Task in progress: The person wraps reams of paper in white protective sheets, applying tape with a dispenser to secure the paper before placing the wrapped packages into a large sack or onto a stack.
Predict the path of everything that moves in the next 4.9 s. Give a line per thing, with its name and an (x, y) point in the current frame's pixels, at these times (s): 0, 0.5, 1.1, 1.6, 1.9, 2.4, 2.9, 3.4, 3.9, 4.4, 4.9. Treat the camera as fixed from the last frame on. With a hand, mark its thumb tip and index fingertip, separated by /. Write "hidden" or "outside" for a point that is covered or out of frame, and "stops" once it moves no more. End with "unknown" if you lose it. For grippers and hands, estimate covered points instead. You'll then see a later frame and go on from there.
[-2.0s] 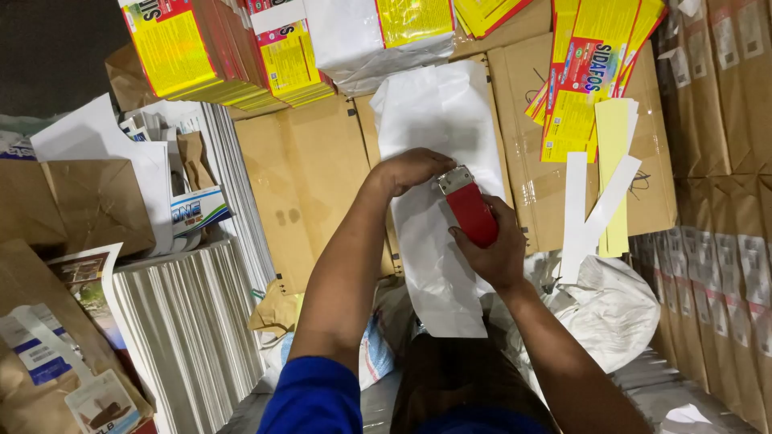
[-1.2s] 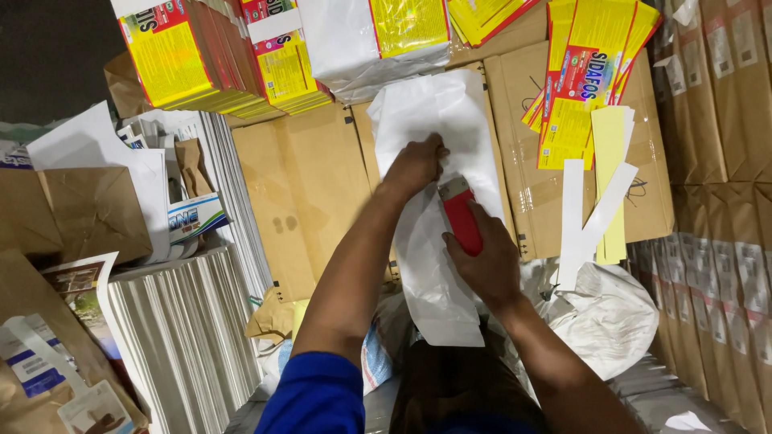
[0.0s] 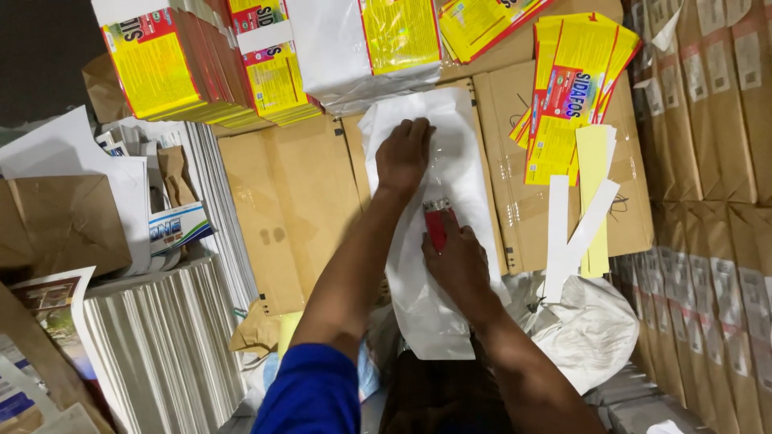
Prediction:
red tape dispenser: (439, 225) (443, 253) (469, 274) (482, 277) (475, 280) (453, 286) (447, 256) (438, 256) (442, 263) (447, 275) (455, 336)
left hand: (429, 132)/(425, 129) (438, 203)/(449, 169) (436, 208)/(437, 208) (453, 215)/(463, 244) (459, 221)/(461, 231) (442, 160)/(433, 163) (437, 169)/(436, 159) (434, 303)/(428, 271) (441, 302)/(435, 247) (438, 309)/(442, 228) (437, 316)/(446, 233)
right hand: (424, 235)/(448, 204) (433, 261)/(450, 232) (481, 266)/(482, 245) (484, 296)/(496, 254) (468, 300)/(486, 256) (435, 311)/(461, 270) (433, 277)/(456, 244) (429, 275)/(451, 243) (436, 278)/(453, 247) (434, 294)/(454, 255) (449, 351)/(464, 313)

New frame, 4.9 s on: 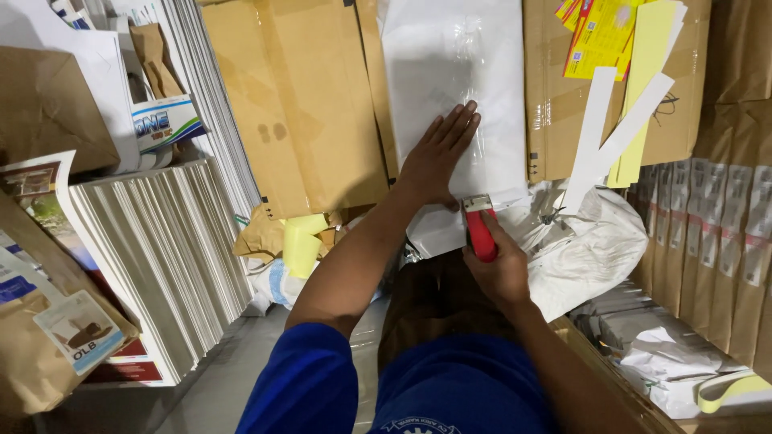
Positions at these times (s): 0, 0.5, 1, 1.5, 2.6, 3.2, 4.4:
red tape dispenser: (480, 228) (477, 228) (538, 145) (607, 52) (614, 8) stops
white-wrapped bundle of yellow labels: (456, 102) (456, 102) (456, 102) (456, 102) (459, 83) (466, 63) (455, 70)
left hand: (455, 214)/(477, 116) (476, 201)/(473, 114) (474, 198)/(471, 113) (444, 118)/(422, 68) (417, 74)/(388, 52) outside (391, 7)/outside
right hand: (467, 248)/(486, 210) (461, 246)/(485, 204) (464, 210)/(478, 214) (571, 76)/(623, 20) (443, 72)/(460, 19) outside outside

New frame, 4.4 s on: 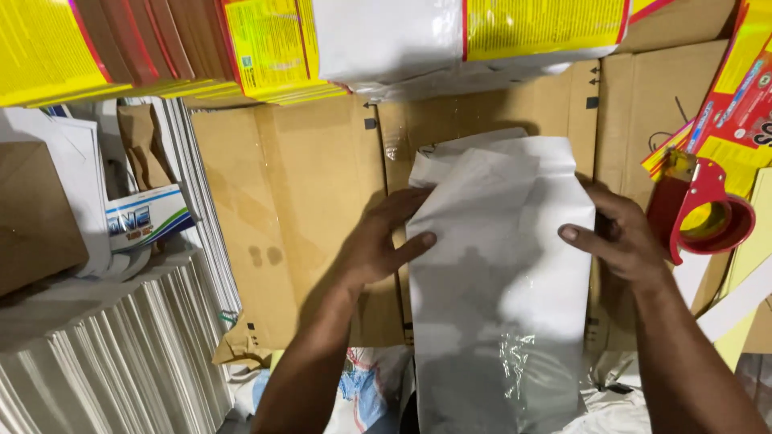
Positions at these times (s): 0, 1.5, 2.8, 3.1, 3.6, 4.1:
white-wrapped bundle of yellow labels: (501, 283) (499, 285) (494, 298) (496, 296) (495, 302) (492, 303)
left hand: (432, 238)/(432, 189) (419, 144)/(412, 140) (451, 200)/(442, 188) (451, 195)/(439, 188) (503, 265)/(466, 211) (497, 241)/(472, 202)
right hand: (568, 231)/(563, 185) (576, 232)/(582, 204) (500, 196)/(514, 174) (500, 238)/(505, 203) (505, 251)/(502, 192) (476, 160)/(480, 151)

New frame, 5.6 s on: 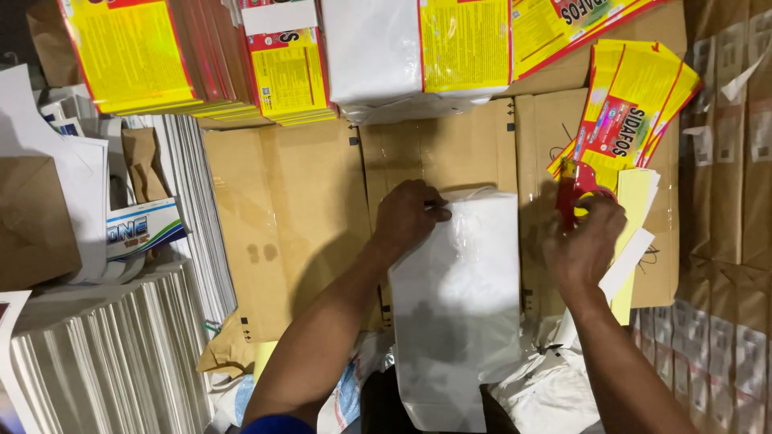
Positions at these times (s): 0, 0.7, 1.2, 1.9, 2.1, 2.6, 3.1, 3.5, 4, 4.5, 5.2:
red tape dispenser: (581, 198) (503, 240) (470, 240) (468, 240) (462, 248) (457, 266) (455, 269) (449, 274) (454, 307) (485, 316) (516, 333)
white-wrapped bundle of yellow labels: (456, 295) (430, 312) (435, 319) (445, 312) (448, 309) (446, 312) (445, 299) stops
left hand: (447, 215)/(440, 206) (441, 178)/(463, 185) (443, 167)/(455, 201) (447, 202)/(446, 207) (443, 180)/(445, 188) (443, 171)/(435, 175) (438, 199)/(428, 175) (450, 208)/(447, 209) (450, 267)/(440, 196) (450, 261)/(439, 187) (407, 296)/(440, 317)
right hand: (558, 218)/(586, 199) (525, 263)/(542, 244) (490, 261)/(493, 239) (453, 275)/(488, 236) (446, 279)/(485, 236) (437, 295)/(467, 256) (431, 298)/(465, 253) (428, 297)/(463, 250) (444, 327)/(453, 297) (458, 303)/(470, 305) (558, 379)/(505, 318)

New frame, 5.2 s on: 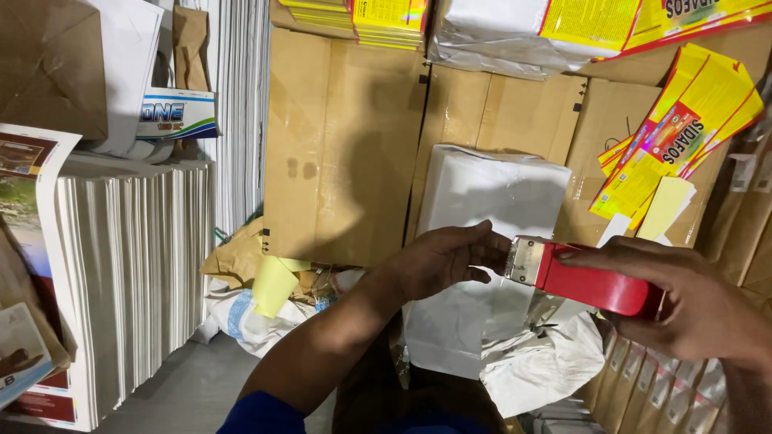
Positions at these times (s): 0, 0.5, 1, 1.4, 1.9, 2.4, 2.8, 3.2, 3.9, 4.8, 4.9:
red tape dispenser: (584, 278) (617, 268) (598, 293) (586, 303) (534, 277) (589, 143) (548, 114) (540, 127) (621, 153) (581, 261) (584, 261)
left hand: (482, 221)/(509, 249) (507, 239)/(518, 252) (503, 243)/(526, 268) (500, 266)/(512, 279) (466, 252)/(469, 249) (395, 132)/(395, 143) (387, 171)/(384, 178) (414, 187)/(400, 194) (487, 168)/(482, 138) (547, 215)/(560, 199) (559, 220)/(562, 213)
right hand: (612, 329)/(578, 262) (667, 302)/(628, 261) (629, 343)/(612, 261) (617, 356)/(593, 272) (563, 318)/(527, 249) (612, 158)/(590, 111) (579, 106)/(554, 85) (554, 119)/(528, 99) (642, 149)/(626, 125) (605, 274)/(600, 236) (611, 271)/(602, 235)

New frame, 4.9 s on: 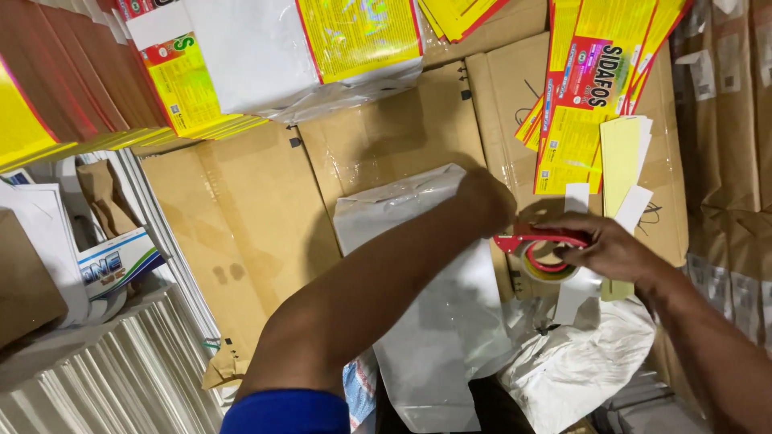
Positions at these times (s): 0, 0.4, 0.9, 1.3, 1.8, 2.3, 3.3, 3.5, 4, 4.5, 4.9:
red tape dispenser: (543, 251) (532, 223) (566, 161) (544, 239) stops
white-wrapped bundle of yellow labels: (428, 289) (428, 289) (428, 289) (429, 280) (436, 297) (414, 321) (407, 333) (393, 344) (392, 331) (397, 337) (387, 380)
left hand: (491, 226)/(493, 215) (516, 251)/(507, 248) (401, 255)/(396, 198) (330, 251)/(322, 205) (347, 329)/(332, 276) (297, 334)/(338, 309) outside/(278, 374) outside/(238, 407) (424, 343)/(423, 298) (489, 325)/(504, 324) outside
right hand: (566, 259)/(542, 224) (518, 210)/(499, 203) (595, 166)/(606, 118) (474, 196)/(474, 151) (508, 275)/(485, 245) (489, 267)/(453, 251) (462, 390)/(456, 316) outside/(500, 315) (482, 325)/(487, 307) (511, 352)/(514, 332) (531, 413)/(547, 354)

